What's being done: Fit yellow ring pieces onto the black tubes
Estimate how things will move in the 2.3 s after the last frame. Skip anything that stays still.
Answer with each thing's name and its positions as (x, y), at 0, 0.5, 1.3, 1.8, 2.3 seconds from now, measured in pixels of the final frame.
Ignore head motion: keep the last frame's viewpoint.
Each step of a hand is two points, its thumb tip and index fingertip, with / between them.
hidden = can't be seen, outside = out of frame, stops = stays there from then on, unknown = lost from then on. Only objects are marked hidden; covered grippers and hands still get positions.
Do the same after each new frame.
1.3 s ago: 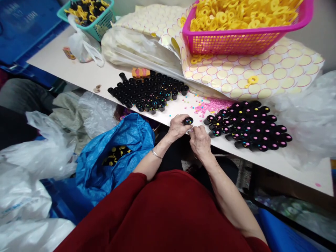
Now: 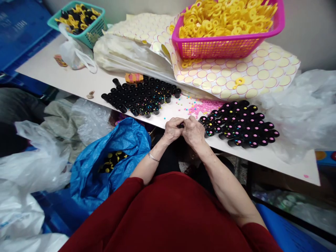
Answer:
black tube with colored beads: (181, 125) (189, 125) hidden hidden hidden
left hand: (183, 127)/(186, 124) (188, 120)/(185, 112) (173, 102)/(173, 99) (175, 120)/(177, 113) (179, 123)/(180, 118)
right hand: (186, 124)/(182, 124) (191, 136)/(189, 131) (189, 131)/(185, 127) (185, 116)/(183, 115) (183, 118)/(181, 118)

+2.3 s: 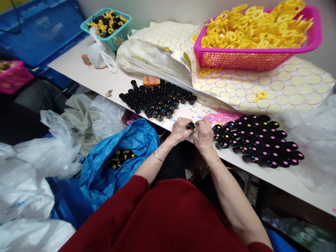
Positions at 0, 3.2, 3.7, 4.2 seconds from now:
left hand: (191, 129)/(193, 125) (156, 184)/(158, 177) unknown

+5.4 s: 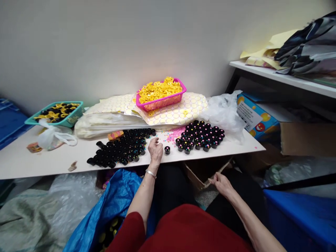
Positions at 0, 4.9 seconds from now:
left hand: (160, 143)/(160, 138) (161, 86)/(158, 85)
right hand: (210, 177)/(216, 180) (251, 168)/(245, 168)

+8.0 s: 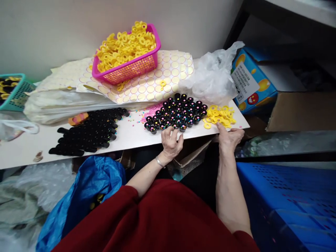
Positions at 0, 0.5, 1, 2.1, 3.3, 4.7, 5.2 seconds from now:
black tube with colored beads: (175, 127) (174, 128) (171, 131) (171, 133) (168, 130) (170, 134) (172, 133)
left hand: (180, 134)/(178, 131) (177, 130)/(172, 124) (172, 133)/(171, 128) (173, 134)/(172, 129) (169, 130)/(172, 135) (170, 127)/(173, 130) (169, 128)/(173, 129)
right hand: (217, 126)/(230, 128) (224, 129)/(225, 127) (222, 130)/(222, 127) (205, 126)/(206, 128) (171, 138)/(171, 134) (172, 127)/(170, 130) (175, 128)/(173, 131)

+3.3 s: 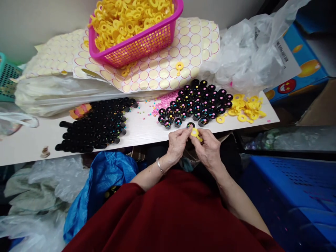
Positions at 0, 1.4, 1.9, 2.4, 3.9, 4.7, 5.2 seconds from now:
black tube with colored beads: (191, 127) (189, 129) (192, 129) (190, 131) hidden (199, 151) (198, 152)
yellow ring piece: (196, 134) (190, 127) (192, 125) (193, 128) hidden (202, 155) (200, 154)
left hand: (192, 127)/(193, 132) (190, 122)/(192, 125) (189, 123)/(191, 123) (194, 132)/(194, 132) (172, 128)/(163, 123) (196, 156)/(200, 148) (201, 156)/(202, 152)
right hand: (192, 135)/(192, 130) (193, 121)/(188, 125) (197, 124)/(192, 126) (197, 133)/(197, 128) (197, 152)/(194, 148) (199, 159)/(197, 144) (195, 157)/(194, 148)

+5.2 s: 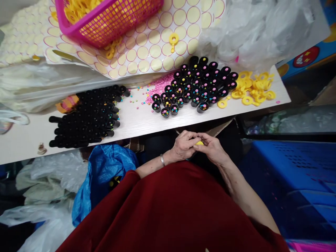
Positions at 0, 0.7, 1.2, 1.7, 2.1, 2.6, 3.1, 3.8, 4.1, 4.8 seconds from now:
yellow ring piece: (200, 143) (190, 136) hidden hidden hidden hidden hidden hidden hidden hidden
black tube with colored beads: (165, 112) (165, 112) (175, 122) (190, 122) (192, 120) (189, 122) (192, 121) (193, 122) (193, 124) (196, 136)
yellow ring piece: (222, 104) (222, 104) (223, 103) (221, 115) (221, 117) (193, 119) (194, 119) (193, 118) (194, 120) (199, 133)
left hand: (200, 145)/(202, 141) (171, 117)/(161, 109) (177, 123)/(174, 117) (194, 124)/(191, 118) (196, 123)/(191, 115) (190, 122)/(192, 118) (192, 116)/(196, 118) (191, 115)/(193, 117) (195, 126)/(196, 119) (203, 139)/(203, 135)
right hand: (193, 146)/(193, 137) (193, 136)/(189, 135) (218, 102)/(223, 100) (216, 114)/(217, 112) (216, 118)/(220, 112) (192, 122)/(191, 115) (191, 123)/(193, 115) (195, 112)/(193, 115) (201, 115)/(196, 118) (195, 135)/(192, 130)

